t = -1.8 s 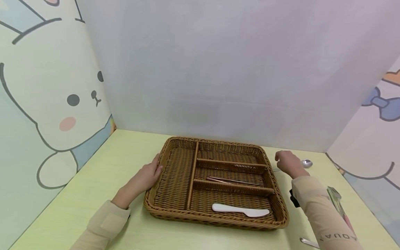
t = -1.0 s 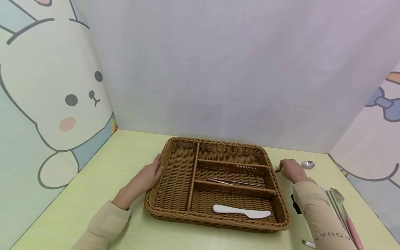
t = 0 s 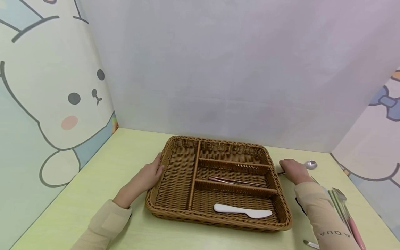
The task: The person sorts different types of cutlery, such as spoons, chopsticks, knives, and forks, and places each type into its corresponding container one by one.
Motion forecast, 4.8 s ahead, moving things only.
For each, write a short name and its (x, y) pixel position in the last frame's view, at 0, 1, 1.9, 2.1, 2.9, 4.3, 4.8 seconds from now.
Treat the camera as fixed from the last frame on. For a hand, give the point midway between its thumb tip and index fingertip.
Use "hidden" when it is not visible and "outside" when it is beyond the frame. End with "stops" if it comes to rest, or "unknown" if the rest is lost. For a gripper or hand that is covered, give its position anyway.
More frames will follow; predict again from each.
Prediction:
silver metal spoon: (298, 169) (302, 171) (305, 174) (305, 172) (298, 157) (224, 157) (200, 165)
right hand: (289, 172) (288, 172) (289, 172) (290, 170) (283, 158) (214, 172) (194, 184)

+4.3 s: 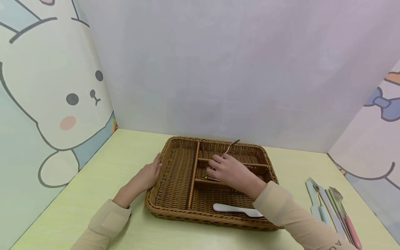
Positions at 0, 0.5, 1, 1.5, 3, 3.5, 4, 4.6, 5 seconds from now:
silver metal spoon: (223, 157) (199, 165) (187, 172) (189, 178) (187, 181) stops
right hand: (214, 172) (193, 184) (183, 191) (184, 194) (191, 181) (216, 173) (253, 166) (293, 177) (307, 190)

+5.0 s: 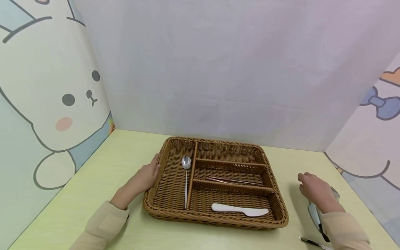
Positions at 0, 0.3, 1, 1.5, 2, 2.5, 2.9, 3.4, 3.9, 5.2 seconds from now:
mint green knife: (312, 207) (312, 207) (311, 205) (311, 204) (310, 200) (305, 191) (300, 187) (288, 186) (269, 188) (244, 206)
right hand: (305, 188) (312, 190) (313, 191) (311, 192) (309, 188) (299, 182) (289, 177) (273, 177) (253, 184) (235, 208)

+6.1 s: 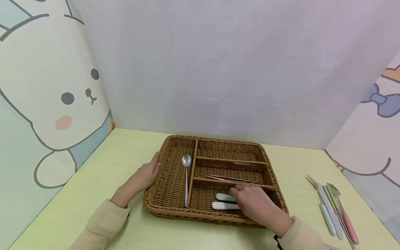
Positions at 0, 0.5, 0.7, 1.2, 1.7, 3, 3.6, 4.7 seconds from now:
fork with pale blue handle: (322, 204) (322, 204) (322, 204) (322, 204) (322, 204) (321, 202) (322, 202) (314, 191)
right hand: (236, 201) (250, 188) (263, 182) (286, 180) (307, 192) (320, 202) (322, 204) (316, 198)

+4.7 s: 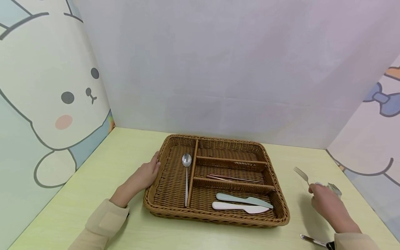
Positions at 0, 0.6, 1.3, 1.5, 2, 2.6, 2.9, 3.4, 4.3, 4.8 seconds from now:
fork with pale blue handle: (316, 192) (296, 173) (268, 155) (258, 154) (249, 155) (238, 157) (238, 158) (236, 159) stops
right hand: (317, 198) (300, 180) (272, 164) (265, 162) (248, 160) (239, 163) (240, 163) (239, 166) (241, 162) (257, 157)

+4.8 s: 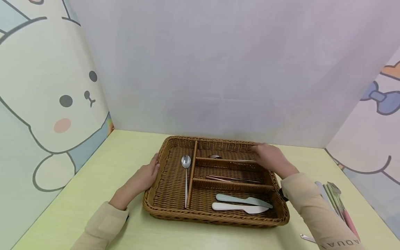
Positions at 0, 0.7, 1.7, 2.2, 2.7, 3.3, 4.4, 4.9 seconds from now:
lavender gray knife: (328, 204) (328, 204) (328, 204) (330, 207) (332, 210) (330, 206) (311, 194) (295, 192)
right hand: (256, 156) (290, 166) unknown

